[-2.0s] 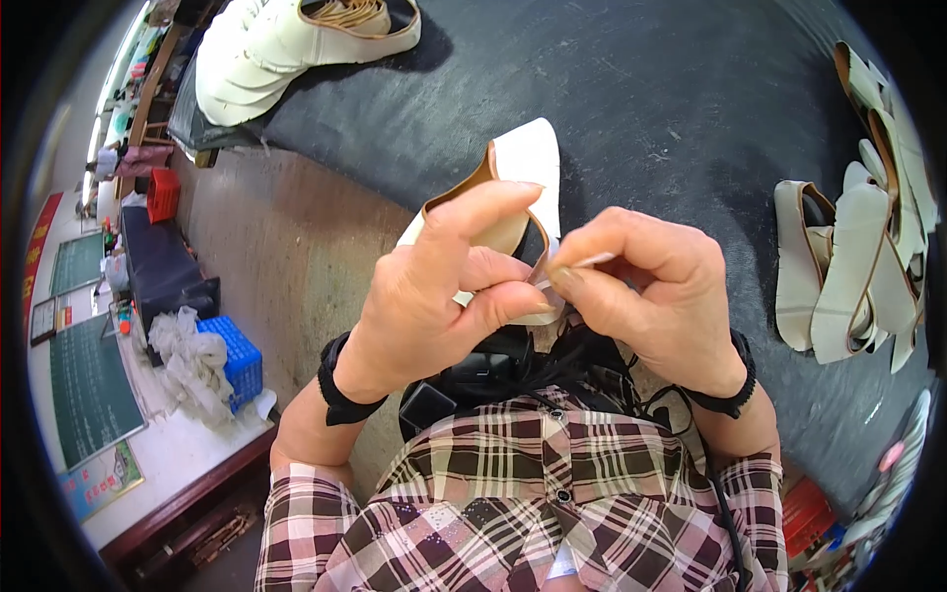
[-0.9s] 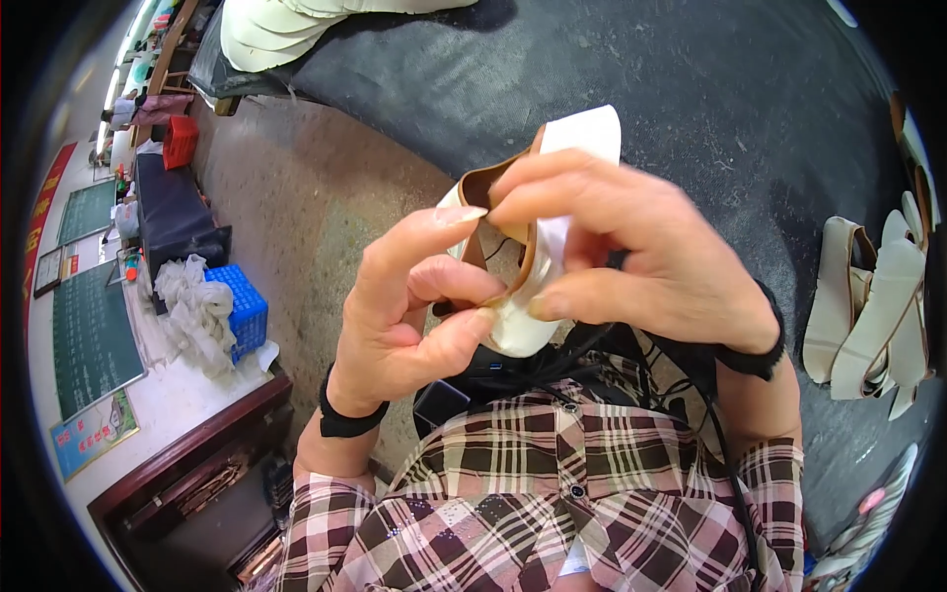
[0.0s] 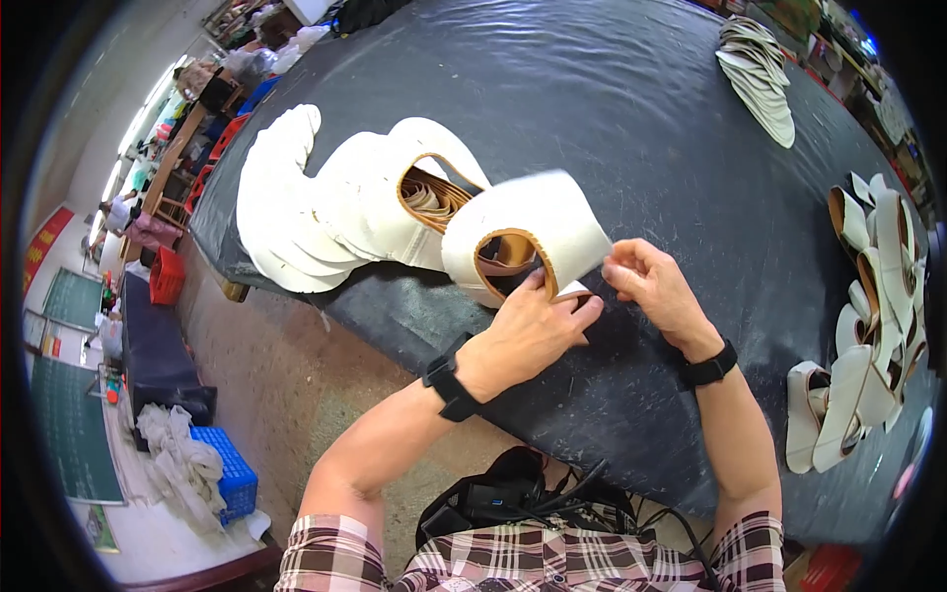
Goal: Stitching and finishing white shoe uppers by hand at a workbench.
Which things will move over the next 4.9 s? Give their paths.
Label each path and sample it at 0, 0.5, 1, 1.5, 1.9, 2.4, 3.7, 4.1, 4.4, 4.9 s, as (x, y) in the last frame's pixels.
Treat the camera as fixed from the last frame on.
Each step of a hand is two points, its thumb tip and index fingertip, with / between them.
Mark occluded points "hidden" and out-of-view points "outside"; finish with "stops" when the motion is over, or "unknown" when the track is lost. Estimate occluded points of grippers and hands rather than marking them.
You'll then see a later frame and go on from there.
white shoe upper with tan lining: (533, 229) (450, 260) (483, 276) (408, 209) (441, 220) stops
white shoe upper with tan lining: (848, 400) (848, 400) (848, 400) (848, 400) (835, 404) (819, 411) (711, 427) (670, 416) (668, 415) (747, 416)
left hand: (579, 330)/(596, 302) (488, 282)/(493, 269) (402, 293)/(411, 274) (354, 181)/(325, 174) (689, 353)/(712, 329) (741, 417)/(749, 416) (666, 446)/(677, 417) (602, 448)/(635, 431) (589, 416)/(599, 408) (692, 504)/(710, 435)
right hand: (605, 271)/(608, 256) (532, 302)/(552, 238) (600, 307)/(599, 283) (707, 342)/(734, 314) (800, 416)/(811, 400) (791, 438)/(832, 414) (675, 465)/(678, 451) (631, 449)/(637, 442) (633, 447)/(635, 438) (759, 447)/(747, 422)

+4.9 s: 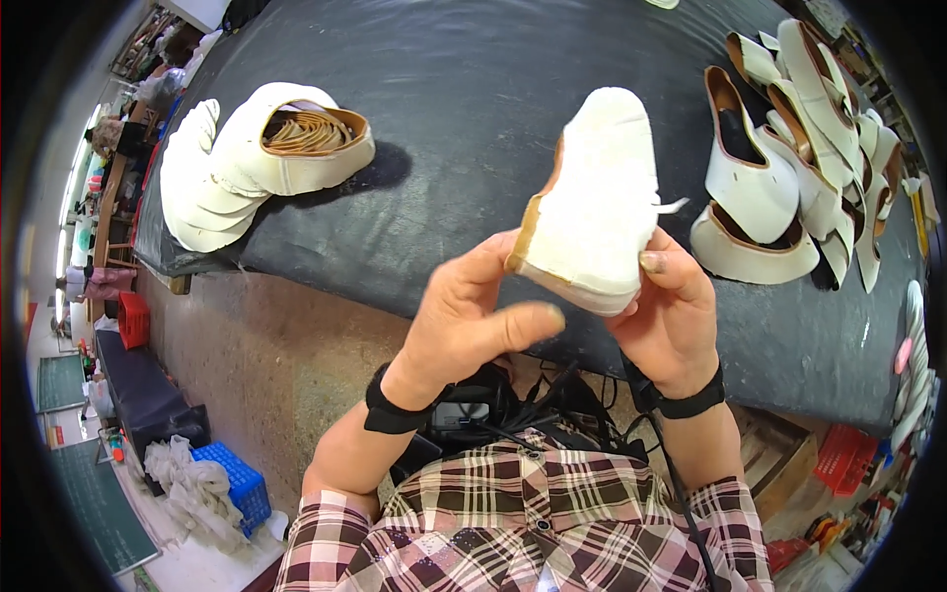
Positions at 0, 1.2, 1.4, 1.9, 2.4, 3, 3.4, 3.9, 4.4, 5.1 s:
white shoe upper with tan lining: (595, 200) (573, 263) (542, 262) (525, 251) (508, 246) (519, 258) (523, 282) (528, 262) (557, 243) (519, 241)
left hand: (554, 323)/(554, 235) (565, 317)/(553, 261) (552, 315)/(540, 274) (534, 309)/(528, 273) (523, 322)/(513, 285) (550, 346)/(539, 305) (516, 379)/(504, 348) (553, 339)/(529, 313) (572, 318)/(542, 272) (548, 325)/(506, 287)
right hand: (646, 249)/(614, 220) (677, 242)/(673, 258) (636, 305)/(651, 214) (576, 296)/(585, 256) (541, 325)/(540, 305) (555, 288)/(560, 280) (552, 336)/(534, 302) (569, 331)/(575, 327) (597, 319)/(607, 305) (566, 327)/(574, 316)

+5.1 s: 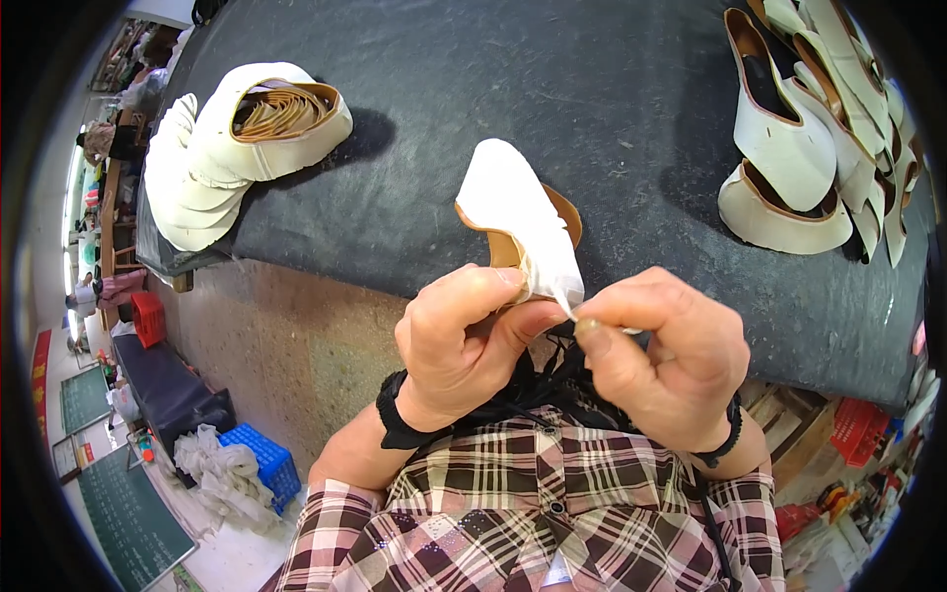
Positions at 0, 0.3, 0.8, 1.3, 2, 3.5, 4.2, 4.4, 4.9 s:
white shoe upper with tan lining: (518, 222) (536, 222) (518, 202) (512, 215) (513, 233) (507, 281) (453, 293) (422, 324) (229, 97)
left hand: (561, 316)/(505, 280) (569, 306)/(550, 287) (579, 323)/(591, 305) (506, 241)/(514, 230) (509, 181)/(509, 213) (522, 389)/(472, 318) (466, 411)/(438, 371) (409, 399)/(395, 366) (340, 327)/(300, 261)
right hand: (582, 323)/(591, 313) (579, 341)/(588, 331) (546, 286)/(536, 274) (534, 319)/(534, 319) (513, 307)/(502, 302) (524, 358)/(526, 362) (451, 357)/(456, 356) (445, 331)/(418, 298) (281, 275)/(257, 236)

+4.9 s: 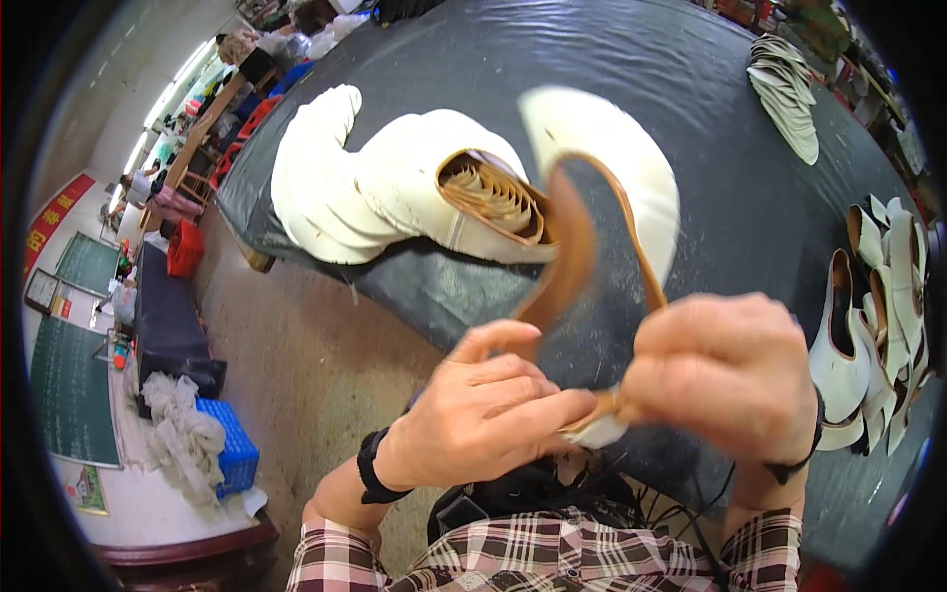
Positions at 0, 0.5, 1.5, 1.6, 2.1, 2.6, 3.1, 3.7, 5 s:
white shoe upper with tan lining: (607, 222) (509, 191) (521, 197) stops
white shoe upper with tan lining: (838, 348) (838, 348) (833, 350) (835, 349) (817, 289) (705, 367) (709, 337) (710, 343) (746, 377)
white shoe upper with tan lining: (839, 429) (839, 429) (839, 429) (839, 429) (826, 397) (821, 409) stops
left hand: (570, 445)/(587, 392) (558, 249)/(559, 221) (823, 368)/(831, 322) (828, 373)/(838, 327) (836, 275)/(819, 292) (720, 276)/(727, 276) (695, 396)/(689, 333) (651, 401)/(673, 388) (757, 392)/(749, 373)
right hand: (623, 416)/(638, 388) (626, 298)/(621, 277) unknown

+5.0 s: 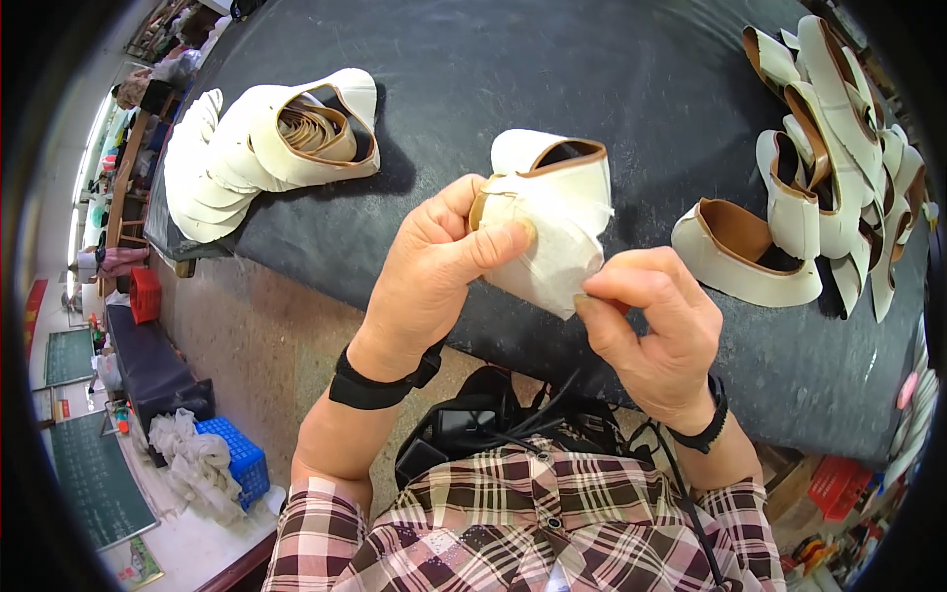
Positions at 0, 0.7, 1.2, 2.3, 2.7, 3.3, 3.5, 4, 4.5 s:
white shoe upper with tan lining: (550, 215) (551, 228) (557, 231) (568, 267) (572, 269) (562, 256) (557, 245) (569, 223) (565, 216)
left hand: (525, 222)/(528, 204) (568, 231)/(563, 203) (593, 323)/(583, 264) (590, 354)/(584, 315) (583, 339)/(587, 304) (581, 328)/(575, 305) (583, 321)/(574, 302) (614, 291)/(600, 259) (609, 302)/(640, 285)
right hand: (588, 295)/(602, 280) (606, 299)/(612, 297) (668, 275)/(657, 284) (698, 275)/(682, 284) (701, 277)/(683, 286) (620, 312)/(616, 321) (636, 298)/(632, 312) (639, 327)/(644, 323) (616, 332)/(624, 333)

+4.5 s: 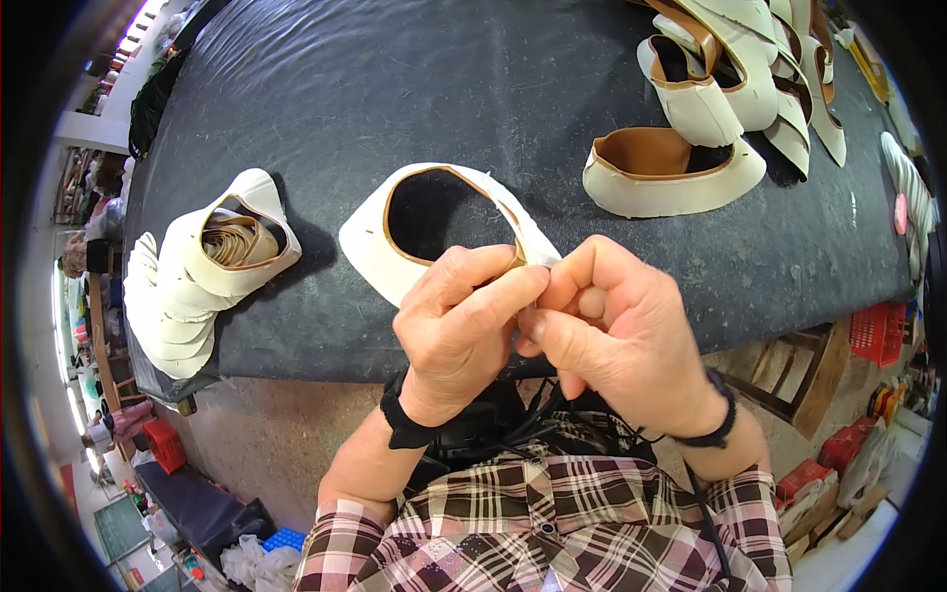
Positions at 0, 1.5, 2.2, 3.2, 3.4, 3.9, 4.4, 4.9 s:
white shoe upper with tan lining: (441, 229) (442, 213) (432, 210) (444, 228) (445, 238) (423, 236) (412, 236) (411, 245)
left hand: (532, 285)/(540, 258) (450, 192)/(467, 194) (451, 186)/(463, 189) (523, 263)/(479, 214) (505, 272)/(475, 228) (492, 295)/(477, 270) (471, 315)/(460, 271) (464, 314)/(438, 247)
right hand: (536, 314)/(548, 311) (501, 301)/(498, 289) (482, 309)/(471, 291) (529, 251)/(533, 242) (543, 256)/(539, 259) (495, 279)/(498, 273) (479, 267)/(483, 270) (506, 274)/(474, 233)

